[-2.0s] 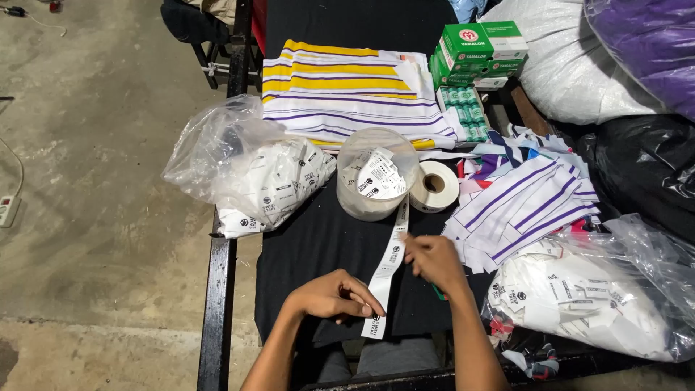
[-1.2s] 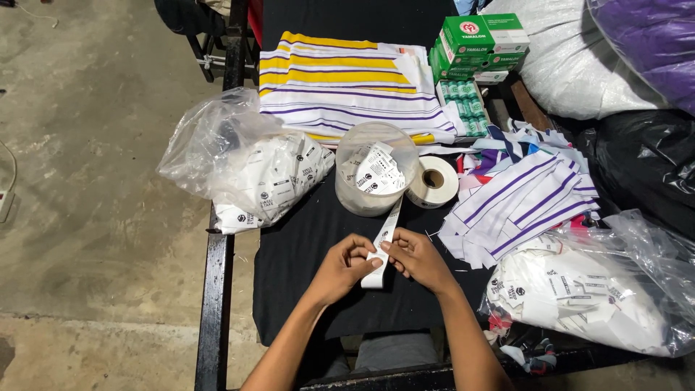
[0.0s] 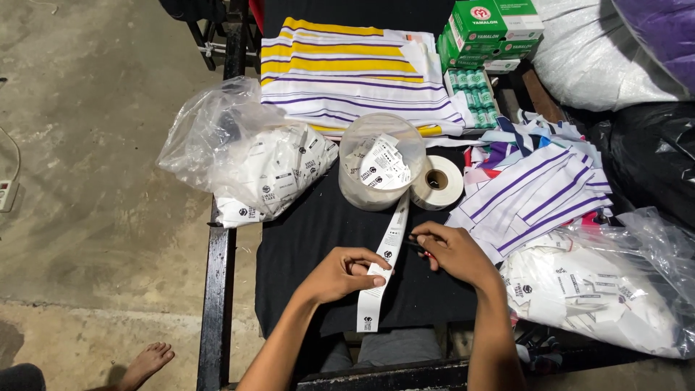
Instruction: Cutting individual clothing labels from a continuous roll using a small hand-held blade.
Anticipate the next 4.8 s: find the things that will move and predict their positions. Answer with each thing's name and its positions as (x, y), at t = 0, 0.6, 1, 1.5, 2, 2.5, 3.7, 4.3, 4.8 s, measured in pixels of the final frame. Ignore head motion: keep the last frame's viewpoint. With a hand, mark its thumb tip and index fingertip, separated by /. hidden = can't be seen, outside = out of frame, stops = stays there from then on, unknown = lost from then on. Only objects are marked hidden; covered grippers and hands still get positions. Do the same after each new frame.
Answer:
small thread snips: (418, 244) (389, 249) (384, 250) stops
left hand: (379, 284)/(383, 267) (370, 261)/(371, 243) (374, 261)/(376, 244) (374, 261)/(378, 245) (365, 247)/(357, 253) (374, 260)/(377, 246) stops
right hand: (426, 241)/(412, 237) (394, 255)/(380, 246) (386, 256)/(374, 250) stops

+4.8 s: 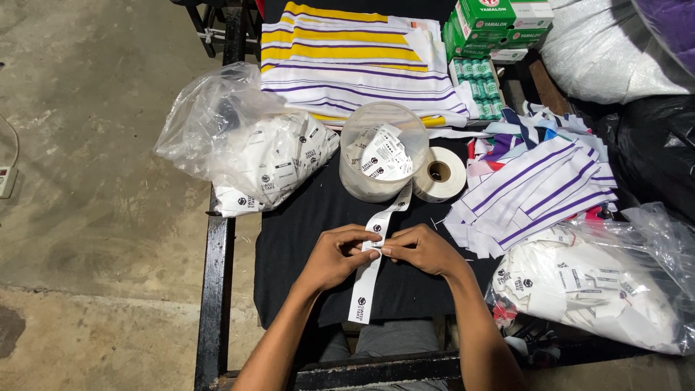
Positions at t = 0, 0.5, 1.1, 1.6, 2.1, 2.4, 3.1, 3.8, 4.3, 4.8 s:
small thread snips: (384, 245) (385, 247) (383, 247) (382, 247) (382, 248) (382, 247) (383, 249) (401, 236) (395, 232) (409, 231)
cut white clothing label: hidden hidden hidden hidden hidden hidden hidden (325, 275) (361, 240) (367, 239)
left hand: (376, 257)/(379, 238) (378, 258)/(380, 240) (378, 258)/(382, 239) (379, 259)/(383, 240) (378, 259)/(382, 239) (379, 260)/(383, 240) (379, 260)/(383, 238) (338, 246)/(337, 221) (342, 216)/(343, 205) (367, 237)/(370, 228)
right hand: (385, 251)/(370, 245) (385, 253)/(371, 247) (383, 252)/(370, 248) (381, 253)/(371, 249) (379, 253)/(372, 253) (379, 253)/(373, 255) (385, 254)/(377, 254) (391, 247)/(386, 240) (371, 244)/(366, 240) (379, 235)/(374, 231)

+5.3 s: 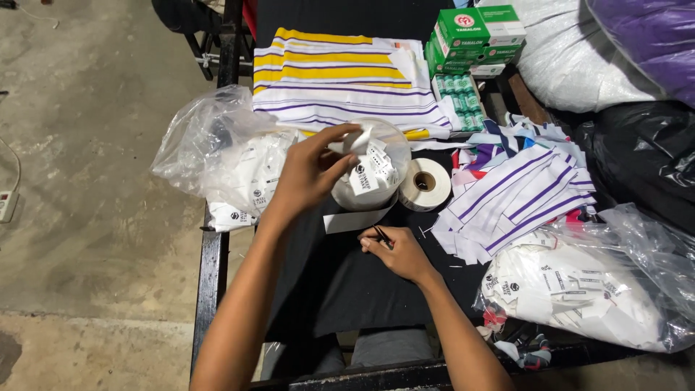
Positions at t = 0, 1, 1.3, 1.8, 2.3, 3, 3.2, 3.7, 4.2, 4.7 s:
roll of white printed labels: (425, 185) (425, 185) (425, 185) (424, 183) (424, 183) (423, 189) (420, 199) (423, 197) (422, 189) (420, 188)
small thread snips: (384, 238) (381, 240) (403, 226) (409, 215) (409, 215) (403, 223) (390, 247) (419, 224) (432, 218) (404, 236)
left hand: (361, 160)/(362, 131) (374, 167)/(384, 154) (318, 182)/(317, 182) (348, 233)/(341, 221) (339, 239)/(341, 237) (369, 247)/(366, 243) (364, 244)/(363, 231) (373, 259)/(373, 252) (372, 273)/(373, 261) (366, 273)/(369, 254)
right hand: (362, 242)/(359, 242) (361, 238)/(369, 246) (383, 222)/(382, 231) (393, 217)/(391, 215) (386, 215)/(388, 217) (384, 230)/(387, 231) (365, 251)/(367, 253) (402, 219)/(400, 235) (418, 216)/(413, 226) (386, 239)/(387, 252)

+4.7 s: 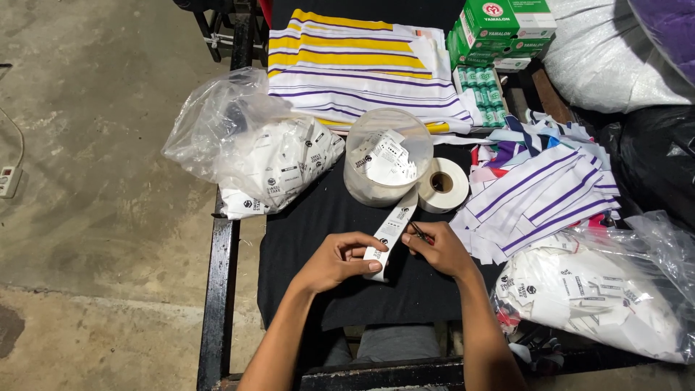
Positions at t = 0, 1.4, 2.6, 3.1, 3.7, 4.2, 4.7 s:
small thread snips: (420, 232) (392, 245) stops
left hand: (380, 269)/(384, 249) (369, 256)/(373, 240) (373, 258)/(379, 239) stops
right hand: (402, 235)/(402, 249) (397, 246)/(384, 242) (392, 249)/(380, 244) stops

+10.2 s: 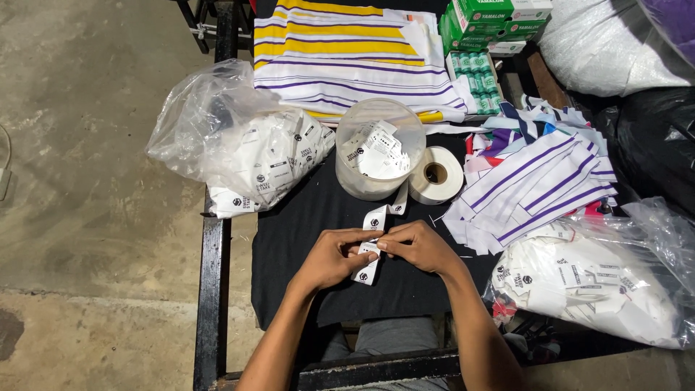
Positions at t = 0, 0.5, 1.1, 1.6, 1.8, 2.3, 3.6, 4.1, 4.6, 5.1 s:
small thread snips: (381, 240) (380, 241) (380, 240) (389, 237) (396, 235) (383, 243) stops
cut white clothing label: hidden hidden hidden (362, 263) (349, 261) (344, 229) (381, 147) hidden hidden hidden
left hand: (376, 259)/(383, 236) (374, 259)/(383, 235) (375, 258)/(384, 232) (365, 260)/(371, 224) (352, 257)/(353, 207) (345, 215)/(343, 206) (382, 145)/(392, 129) (373, 154)/(381, 149) (377, 138)/(389, 122) (330, 205)/(329, 188)
right hand: (380, 245)/(367, 241) (378, 244)/(367, 242) (377, 244)/(366, 242) (388, 238)/(375, 232) (386, 243)/(376, 233) (371, 247)/(370, 233) (379, 222)/(378, 228) (380, 221)/(385, 234) (379, 222)/(377, 231) (381, 221)/(374, 223)

